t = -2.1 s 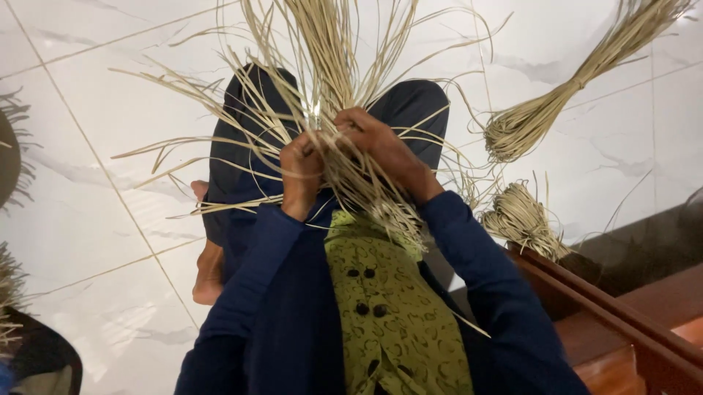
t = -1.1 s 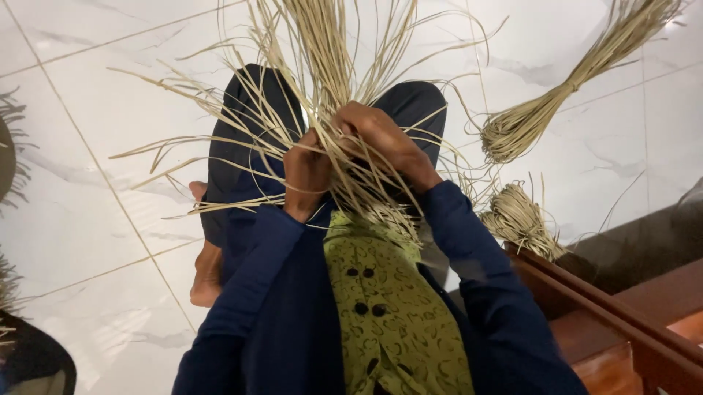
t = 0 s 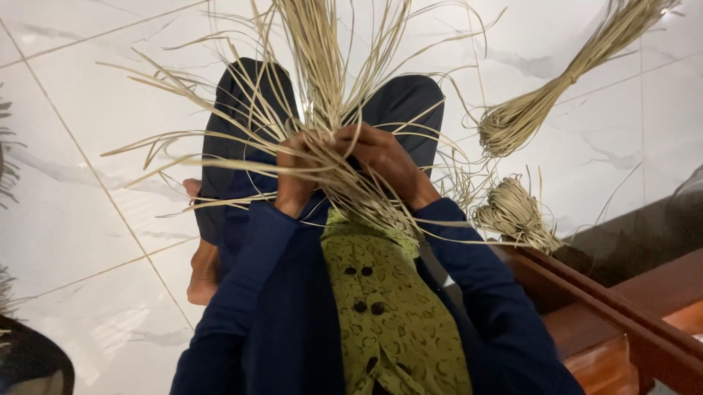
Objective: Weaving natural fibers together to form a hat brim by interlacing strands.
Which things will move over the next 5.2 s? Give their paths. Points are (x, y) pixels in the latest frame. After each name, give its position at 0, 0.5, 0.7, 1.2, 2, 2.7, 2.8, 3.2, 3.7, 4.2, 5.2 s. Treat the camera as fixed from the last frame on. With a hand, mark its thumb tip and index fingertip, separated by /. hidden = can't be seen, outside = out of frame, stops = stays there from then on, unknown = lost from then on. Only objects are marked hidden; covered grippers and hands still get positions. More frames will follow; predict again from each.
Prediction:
partly woven straw hat piece: (326, 135) (332, 138) (329, 138) (334, 138) (333, 136) (330, 138) (329, 137) (331, 137) (338, 142) (345, 134) (353, 138)
left hand: (330, 144)/(329, 144) (329, 143)/(334, 136) (325, 145)/(328, 142) (334, 143)/(338, 141) (343, 141)/(345, 133) (326, 145)/(329, 148) (329, 135)/(335, 133) (329, 142)/(332, 140) (341, 135)/(331, 147) (334, 122)/(337, 131) (353, 121)/(351, 131)
right hand: (338, 155)/(331, 147) (334, 138)/(334, 140) (344, 147)/(337, 144) (329, 130)/(327, 125) (339, 134)/(338, 128) (336, 149)/(339, 144) (355, 153)/(346, 129) (349, 161)/(335, 184) outside (346, 172)/(351, 173) (373, 137)/(374, 142)

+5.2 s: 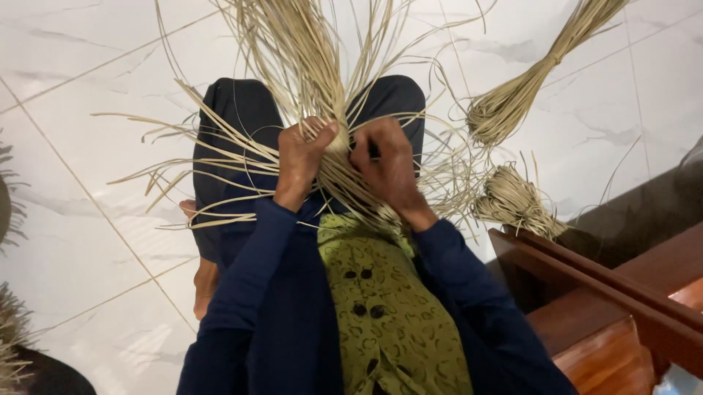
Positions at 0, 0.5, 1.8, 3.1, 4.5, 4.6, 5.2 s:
partly woven straw hat piece: (335, 138) (340, 136) (341, 123) (339, 147) (329, 146) stops
left hand: (333, 122)/(333, 132) (343, 128)/(345, 137) (339, 148)/(334, 145) (326, 140)/(316, 140) (326, 147)/(330, 152) (324, 147)/(329, 152) (317, 148)/(325, 149)
right hand: (353, 136)/(355, 140) (359, 124)/(351, 123) (335, 132)/(355, 117) (325, 175)/(350, 152) (335, 149)/(325, 148) (332, 152)/(338, 152) (339, 164)/(335, 159)

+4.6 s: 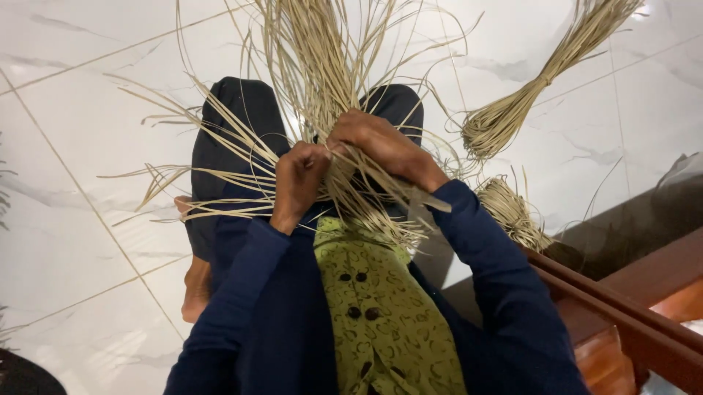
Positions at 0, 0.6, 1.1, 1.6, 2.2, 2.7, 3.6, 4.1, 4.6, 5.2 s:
right hand: (335, 155)/(340, 155) (341, 167)/(337, 162) (340, 174)/(332, 162) (346, 156)/(332, 153) (343, 127)/(326, 139) (331, 148)/(332, 139) (337, 158)/(335, 148) (322, 151)/(328, 144) (348, 160)/(342, 156) (328, 152)/(329, 132)

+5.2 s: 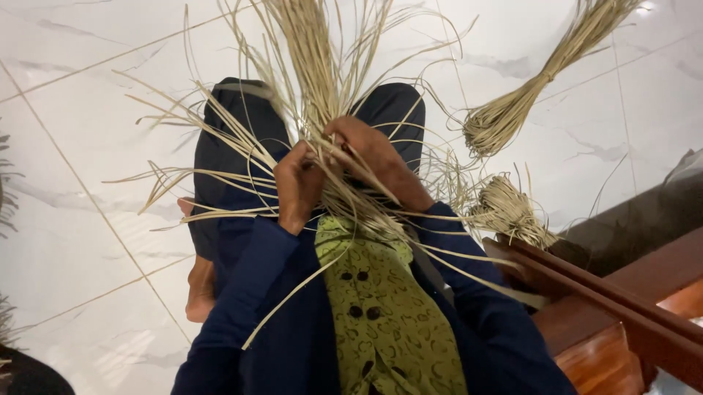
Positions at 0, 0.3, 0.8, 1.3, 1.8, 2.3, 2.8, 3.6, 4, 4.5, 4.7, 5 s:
partly woven straw hat piece: (330, 151) (327, 153) (324, 153) (326, 153) (327, 152) (324, 152) (330, 152) (328, 152) (324, 152) (331, 149) (335, 151) (315, 155)
left hand: (327, 150)/(330, 152) (321, 152)/(327, 154) (319, 155)/(325, 157) (325, 155)/(328, 154) (325, 156)/(331, 154) (320, 157)/(323, 156) (338, 161)/(337, 160) (324, 152)/(327, 147) (316, 154)/(323, 157) (334, 150)/(337, 147) (352, 148)/(353, 146) (267, 89)/(268, 91)
right hand: (325, 152)/(327, 133) (336, 158)/(331, 150) (330, 155)/(327, 152) (331, 167)/(328, 170) (334, 147)/(327, 136) (351, 187)/(332, 170) (325, 153)/(327, 142) (340, 151)/(342, 137) (334, 154)/(335, 148) (355, 216)/(325, 227) (339, 223)/(327, 233) (375, 228)/(358, 237)

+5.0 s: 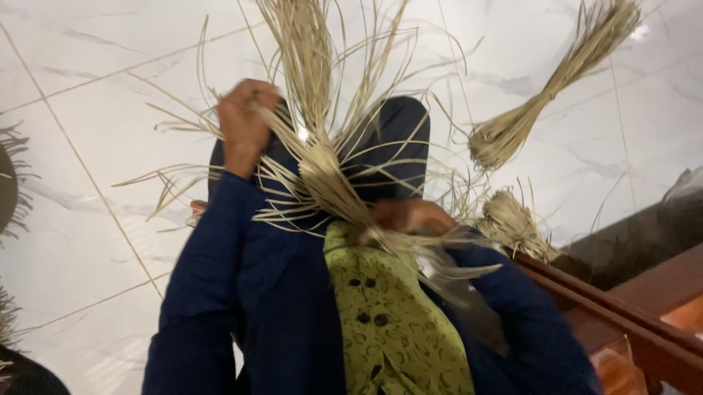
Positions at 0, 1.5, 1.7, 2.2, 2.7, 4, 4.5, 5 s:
partly woven straw hat piece: (319, 159) (341, 150) (345, 152) (347, 154) (342, 153) (353, 155) (345, 153) (346, 154)
left hand: (273, 95)/(275, 97) (337, 141)/(338, 144) (345, 144)/(346, 147) (351, 149)/(349, 155) (335, 148)/(338, 158) (350, 157)/(347, 156) (351, 154)/(349, 167) (355, 153)/(344, 176)
right hand: (376, 232)/(359, 240) (373, 158)/(357, 155) (355, 136)/(346, 130) (344, 148)/(350, 141) (346, 157)/(351, 158) (294, 245)/(274, 186) (353, 154)/(357, 153) (350, 133)/(348, 136)

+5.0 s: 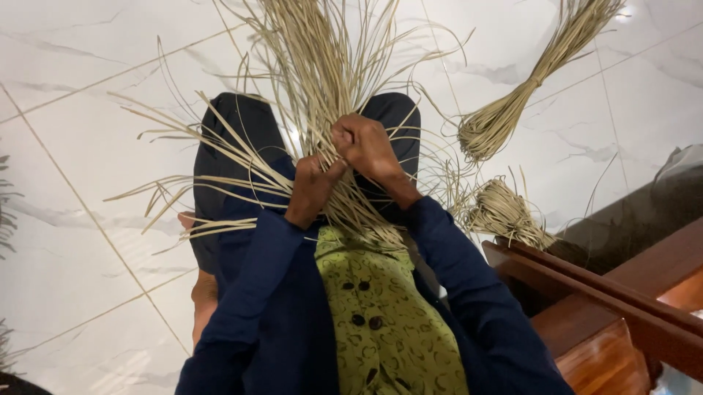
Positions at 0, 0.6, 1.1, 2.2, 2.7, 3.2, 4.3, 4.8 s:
rusty knife with wooden handle: hidden hidden hidden hidden outside (55, 108) (338, 192) (354, 101)
left hand: (343, 154)/(334, 177) (333, 135)/(328, 158) (338, 140)/(337, 155) (115, 148)/(128, 144) outside (111, 108)/(99, 86) (322, 229)/(341, 218) (299, 155)/(321, 172)
right hand: (338, 133)/(337, 136) (344, 138)/(341, 134) (338, 140)/(343, 145) (271, 314)/(244, 338) unknown

